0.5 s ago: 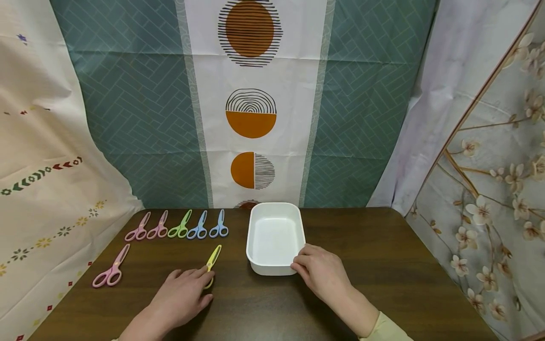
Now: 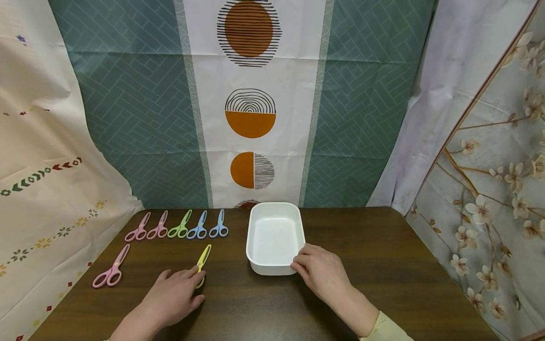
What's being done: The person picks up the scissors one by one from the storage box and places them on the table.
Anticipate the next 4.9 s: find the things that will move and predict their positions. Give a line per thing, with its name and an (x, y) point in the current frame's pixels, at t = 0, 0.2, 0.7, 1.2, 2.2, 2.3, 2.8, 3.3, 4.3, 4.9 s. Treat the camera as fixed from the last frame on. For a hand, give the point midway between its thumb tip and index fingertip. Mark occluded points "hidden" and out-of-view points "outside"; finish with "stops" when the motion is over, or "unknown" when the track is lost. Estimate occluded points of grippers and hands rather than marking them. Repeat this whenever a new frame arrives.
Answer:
yellow scissors: (199, 265) (194, 266) (175, 264) (160, 263) (143, 262) (143, 262) (140, 262) (139, 262) (139, 262) (142, 257)
left hand: (202, 289) (197, 288) (180, 285) (166, 282) (151, 277) (150, 277) (147, 276) (147, 277) (146, 277) (154, 267)

